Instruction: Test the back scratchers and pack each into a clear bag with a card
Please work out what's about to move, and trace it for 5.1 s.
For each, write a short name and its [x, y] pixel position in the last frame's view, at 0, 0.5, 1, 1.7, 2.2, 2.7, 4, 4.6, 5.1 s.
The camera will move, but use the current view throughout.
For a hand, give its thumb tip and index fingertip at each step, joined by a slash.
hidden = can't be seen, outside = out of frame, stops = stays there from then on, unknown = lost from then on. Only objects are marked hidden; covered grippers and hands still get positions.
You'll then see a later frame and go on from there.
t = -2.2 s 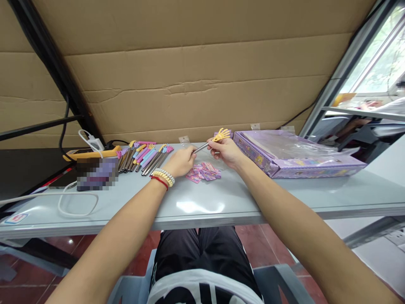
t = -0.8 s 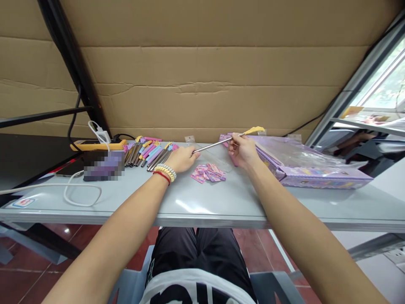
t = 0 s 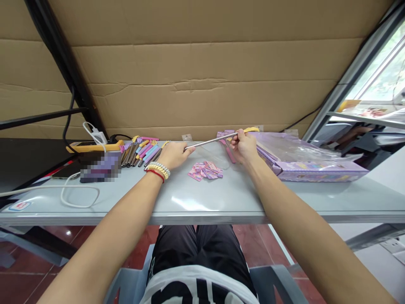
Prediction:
telescopic back scratcher with yellow claw: [221, 138] [212, 139] [237, 134] [231, 141] [222, 146] [221, 147] [223, 144] [228, 139] [230, 138]
left hand: [194, 147]/[185, 155] [203, 147]/[195, 156] [198, 157]/[198, 159] [170, 150]/[170, 149] [145, 144]/[139, 141] [148, 147]/[143, 146] [173, 141]/[174, 140] [176, 144]/[176, 143] [178, 144]/[177, 144]
right hand: [235, 125]/[236, 133] [210, 131]/[210, 140] [222, 129]/[224, 143] [213, 139]/[212, 143] [208, 146]/[207, 150] [208, 148]/[207, 152] [211, 139]/[208, 148] [217, 132]/[213, 141] [220, 129]/[215, 139]

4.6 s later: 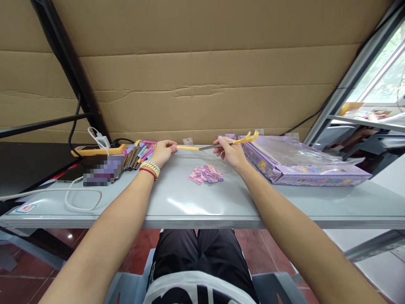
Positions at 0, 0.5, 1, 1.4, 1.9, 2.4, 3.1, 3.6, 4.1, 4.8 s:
telescopic back scratcher with yellow claw: [229, 144] [231, 142] [231, 141] [230, 143] [228, 146] [225, 145] [219, 151] [214, 152] [213, 155] [219, 153]
yellow handle sleeve: [185, 148] [187, 148] [186, 150] [185, 153] [186, 158] [186, 158] hidden hidden hidden [184, 155]
left hand: [178, 147]/[178, 147] [179, 148]/[179, 148] [191, 150]/[188, 152] [197, 155]/[194, 156] [197, 160]/[197, 159] [197, 158]/[197, 159] [193, 158]/[192, 160] [189, 160]/[183, 165] [189, 162]/[183, 166] [179, 158]/[177, 161]
right hand: [218, 136]/[214, 145] [220, 133]/[216, 143] [223, 135]/[218, 141] [223, 140]/[217, 144] [218, 144]/[215, 147] [216, 142]/[214, 148] [230, 139]/[233, 140] [225, 143]/[228, 148] [220, 147]/[226, 152] [231, 146]/[234, 152]

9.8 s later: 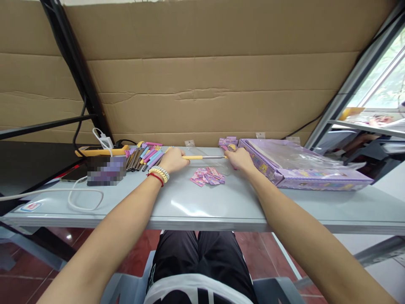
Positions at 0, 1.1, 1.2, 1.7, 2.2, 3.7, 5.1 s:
telescopic back scratcher with yellow claw: [220, 157] [221, 157] [222, 157] [222, 156] [233, 152] [221, 166] [224, 167]
yellow handle sleeve: [191, 158] [197, 159] [197, 159] [200, 159] [213, 168] [216, 189] [214, 188]
left hand: [187, 162]/[182, 164] [198, 162]/[200, 163] [198, 161]/[200, 162] [201, 161]/[202, 162] [218, 170]/[212, 179] [221, 204]/[220, 198] [219, 199]/[217, 198]
right hand: [226, 153]/[229, 160] [228, 153]/[230, 159] [227, 151]/[229, 158] [226, 150]/[229, 156] [243, 133]/[249, 131] [207, 135]/[221, 154] [223, 124]/[229, 146]

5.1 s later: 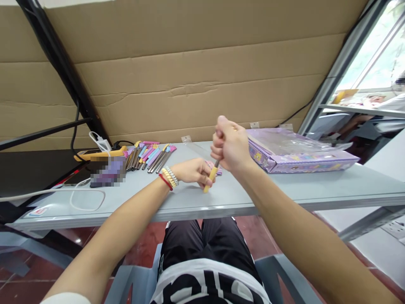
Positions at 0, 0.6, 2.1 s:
telescopic back scratcher with yellow claw: [218, 158] [224, 160] [219, 137]
yellow handle sleeve: [211, 178] [220, 181] [204, 154]
left hand: [216, 188]/[214, 188] [226, 190]/[221, 190] [205, 158]/[204, 157]
right hand: [213, 117]/[221, 137] [215, 114]/[226, 133] [208, 137]/[211, 148]

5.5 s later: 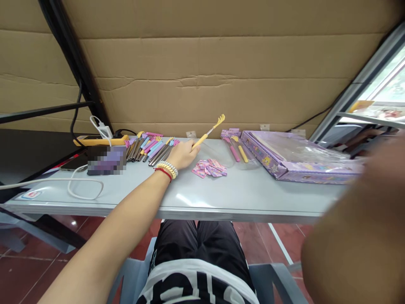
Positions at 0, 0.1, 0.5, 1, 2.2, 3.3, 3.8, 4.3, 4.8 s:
telescopic back scratcher with yellow claw: [211, 130] [210, 130] [218, 138] [224, 146] [228, 140] [231, 153] stops
yellow handle sleeve: [199, 142] [199, 142] [205, 146] [208, 149] [209, 147] [244, 172] stops
left hand: [199, 146]/[194, 151] [199, 146]/[194, 151] [203, 150]/[197, 157] [204, 152]/[199, 157] [206, 150]/[203, 154] [197, 162]/[193, 165] stops

